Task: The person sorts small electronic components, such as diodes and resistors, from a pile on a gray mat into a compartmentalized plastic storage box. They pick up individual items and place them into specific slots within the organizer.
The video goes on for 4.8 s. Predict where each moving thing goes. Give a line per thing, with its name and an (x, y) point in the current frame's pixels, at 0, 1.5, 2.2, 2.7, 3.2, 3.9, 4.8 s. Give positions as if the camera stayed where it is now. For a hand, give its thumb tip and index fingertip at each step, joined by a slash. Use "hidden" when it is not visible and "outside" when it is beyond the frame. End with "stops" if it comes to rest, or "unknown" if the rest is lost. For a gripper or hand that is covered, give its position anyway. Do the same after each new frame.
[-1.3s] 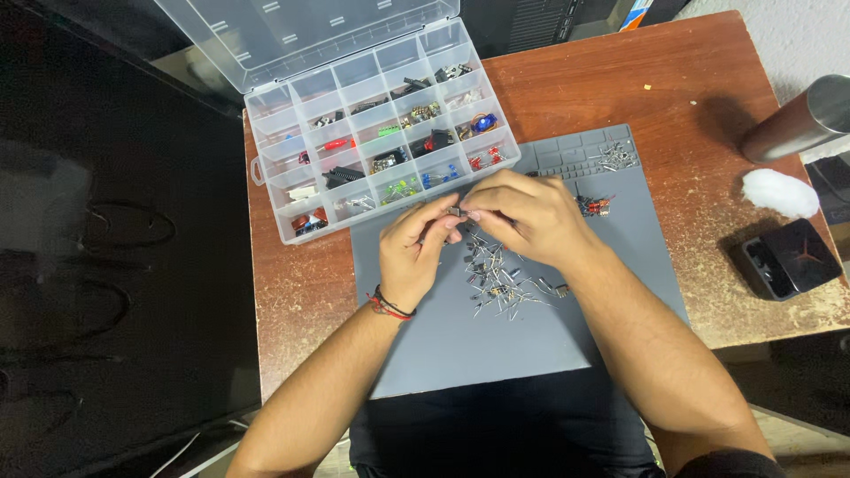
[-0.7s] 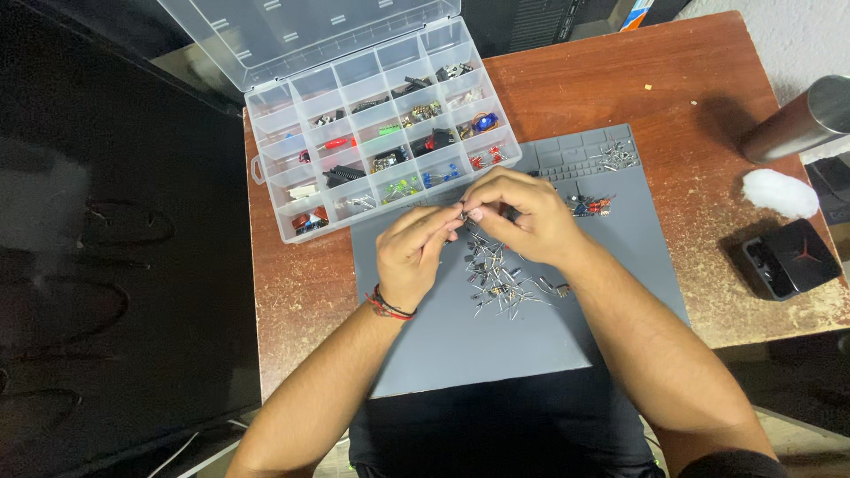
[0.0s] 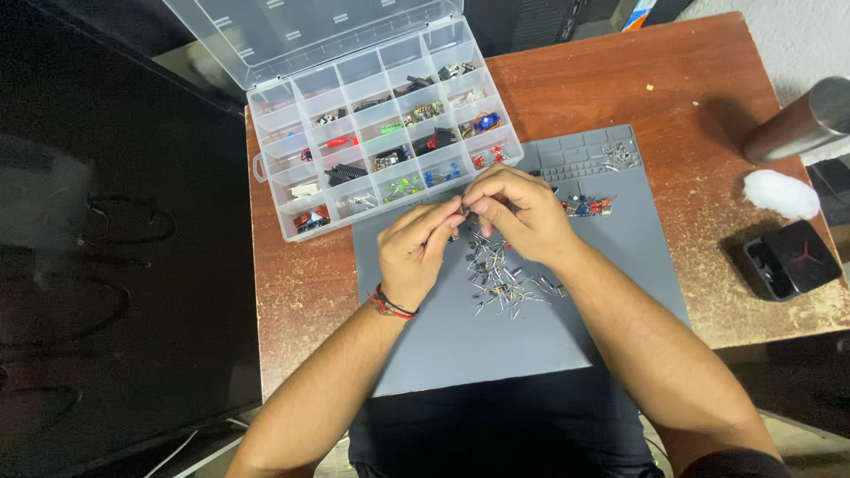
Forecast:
right hand: (476, 199)/(468, 202) (471, 207)/(467, 212) (469, 219)/(465, 194) (463, 207)/(459, 199) (466, 204)/(468, 195) (463, 210)/(466, 209) (473, 210)/(473, 207)

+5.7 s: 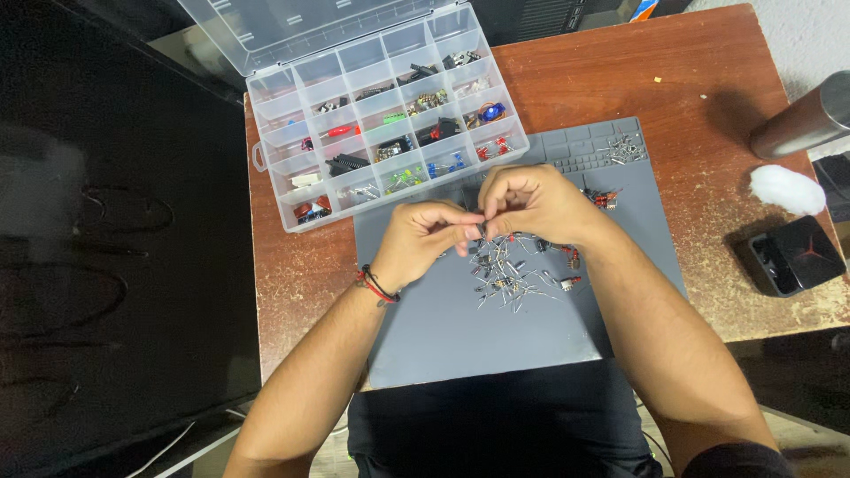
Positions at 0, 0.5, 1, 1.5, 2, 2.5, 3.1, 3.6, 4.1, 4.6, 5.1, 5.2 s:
black transistor with metal tab: (481, 220) (474, 208) (462, 199) (466, 203) (463, 200) (461, 198) (470, 215) (466, 201) (462, 200) (463, 193) (459, 192) (453, 188)
left hand: (476, 233)/(478, 219) (470, 216)/(473, 199) (458, 205)/(456, 184) (463, 210)/(461, 194) (464, 207)/(458, 201) (455, 204)/(453, 200) (463, 218)/(466, 212) (458, 206)/(458, 197) (458, 204)/(453, 192) (465, 201)/(458, 199) (456, 200)/(454, 198) (450, 197)/(448, 194)
right hand: (476, 240)/(483, 220) (472, 220)/(478, 199) (467, 201)/(465, 193) (470, 209)/(476, 207) (474, 193)/(476, 193) (479, 187)/(470, 190) (475, 210)/(471, 206) (475, 196)/(465, 195) (471, 206)/(464, 197) (474, 190)/(476, 188) (470, 194)/(468, 193) (478, 186)/(475, 184)

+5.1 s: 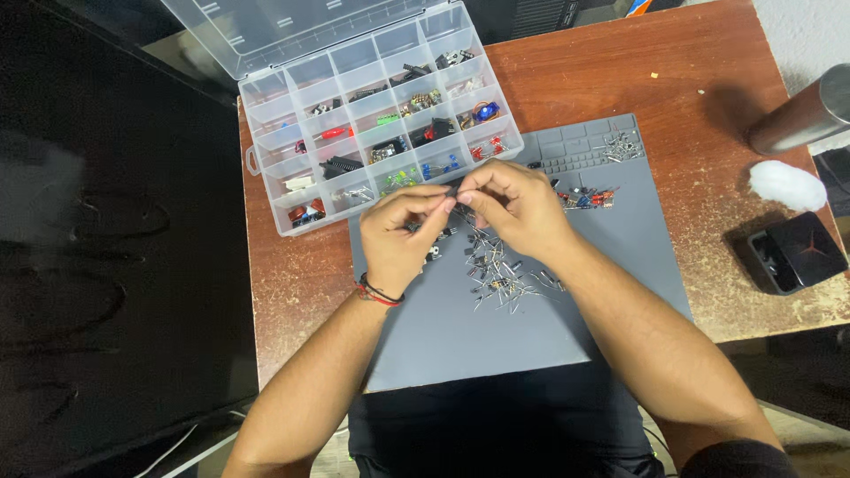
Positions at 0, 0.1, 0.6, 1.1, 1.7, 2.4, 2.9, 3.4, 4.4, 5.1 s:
black transistor with metal tab: (453, 193) (447, 188) (444, 188) (447, 188) (448, 188) (458, 195) (461, 196) (312, 113) hidden hidden
tiny metal screw: hidden (466, 187) (620, 145) (624, 138) hidden hidden hidden hidden hidden hidden
left hand: (450, 200)/(448, 199) (444, 198)/(442, 195) (440, 197)/(425, 206) (441, 196)/(432, 202) (441, 194)/(438, 184) (451, 200)/(451, 184) (455, 203)/(455, 191) (301, 118)/(303, 129) (433, 224)/(432, 221) (438, 240)/(434, 238)
right hand: (464, 195)/(462, 194) (472, 186)/(469, 185) (637, 147)/(626, 147) (646, 143)/(635, 141) (654, 118)/(629, 105) (465, 200)/(463, 192) (466, 194)/(466, 193) (472, 188)/(476, 183) (487, 169)/(479, 174) (481, 182)/(469, 185)

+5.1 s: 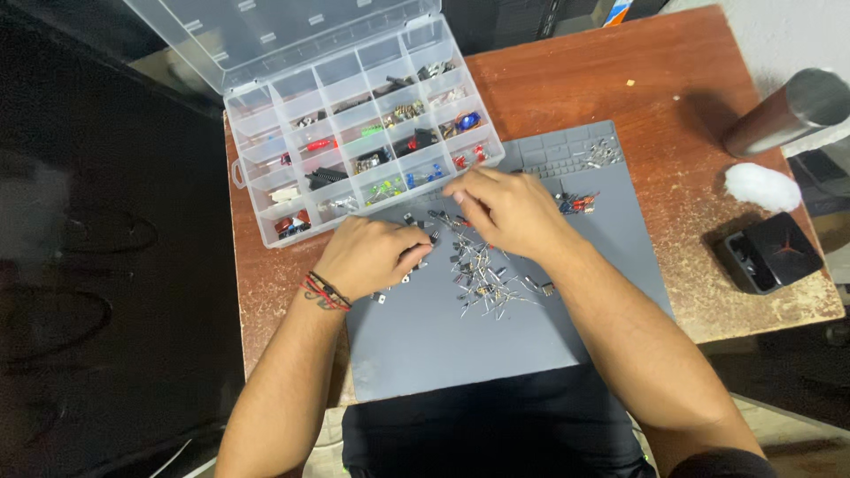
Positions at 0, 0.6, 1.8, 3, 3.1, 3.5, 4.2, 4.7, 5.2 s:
black transistor with metal tab: (432, 240) (440, 224) (442, 213) hidden hidden (284, 121) hidden hidden hidden
left hand: (422, 248)/(419, 247) (437, 228)/(444, 221) (421, 214)/(430, 214) (383, 185)/(382, 189) (339, 168)/(338, 176) (279, 127)/(274, 128) (408, 227)/(394, 233) (415, 237)/(413, 232) (427, 234)/(418, 234)
right hand: (461, 191)/(451, 194) (444, 233)/(439, 214) (440, 217)/(436, 207) (442, 206)/(434, 193) (442, 208)/(432, 194) (442, 210)/(440, 213) (449, 199)/(442, 195) (454, 196)/(447, 195) (453, 210)/(447, 206)

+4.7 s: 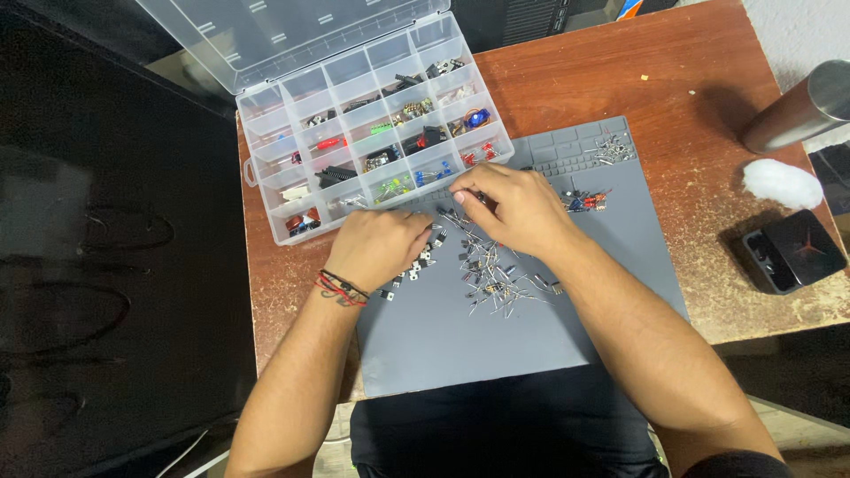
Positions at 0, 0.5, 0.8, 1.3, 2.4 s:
black transistor with metal tab: hidden (440, 231) (441, 224) (444, 214) (441, 213)
left hand: (423, 234)/(421, 229) (435, 232)/(426, 231) (434, 227)/(428, 222) (438, 217)/(436, 209) (442, 218)/(437, 216)
right hand: (462, 193)/(454, 192) (460, 208)/(455, 204) (454, 225)/(459, 220) (456, 214)/(461, 212) (455, 210)/(451, 210)

